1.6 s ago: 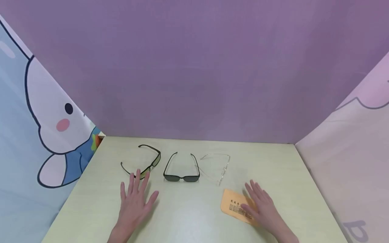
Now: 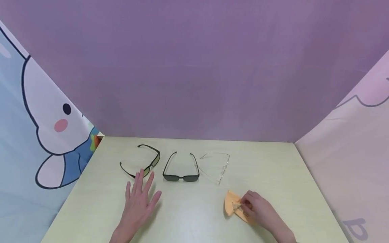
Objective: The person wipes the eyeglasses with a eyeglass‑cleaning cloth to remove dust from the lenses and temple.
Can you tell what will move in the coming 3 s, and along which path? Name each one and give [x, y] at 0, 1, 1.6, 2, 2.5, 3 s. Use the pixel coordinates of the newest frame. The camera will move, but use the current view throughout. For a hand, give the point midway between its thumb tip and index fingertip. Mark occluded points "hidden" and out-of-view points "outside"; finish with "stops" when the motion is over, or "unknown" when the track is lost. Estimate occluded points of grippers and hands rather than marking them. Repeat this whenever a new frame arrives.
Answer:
black sunglasses with yellow mirrored lenses: [150, 165] [150, 165] [150, 165] [151, 161] [160, 156] [165, 156]
orange cleaning cloth: [236, 206] [238, 205] [239, 205] [238, 203] [237, 200] [235, 197]
left hand: [155, 183] [137, 177] [135, 179] [138, 177] [151, 177] [162, 179]
right hand: [240, 207] [242, 204] [242, 205] [243, 203] [242, 200] [238, 197]

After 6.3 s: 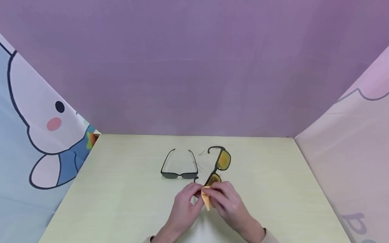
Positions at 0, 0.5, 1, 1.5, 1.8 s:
orange cleaning cloth: [207, 196] [205, 198] [203, 198] [205, 196] [216, 184]
right hand: [207, 191] [206, 192] [204, 191] [206, 188] [214, 179]

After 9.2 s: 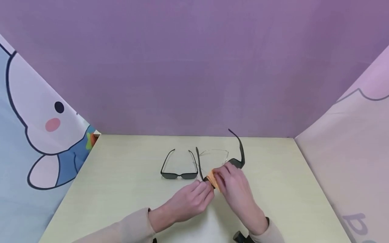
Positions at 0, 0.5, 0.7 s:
orange cleaning cloth: [213, 180] [211, 180] [213, 188]

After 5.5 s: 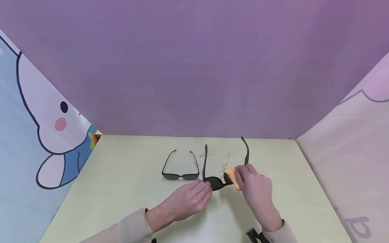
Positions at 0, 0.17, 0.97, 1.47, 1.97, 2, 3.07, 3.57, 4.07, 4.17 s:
orange cleaning cloth: [234, 178] [231, 181] [235, 178] [235, 177] [235, 178] [235, 178] [233, 180] [231, 182] stops

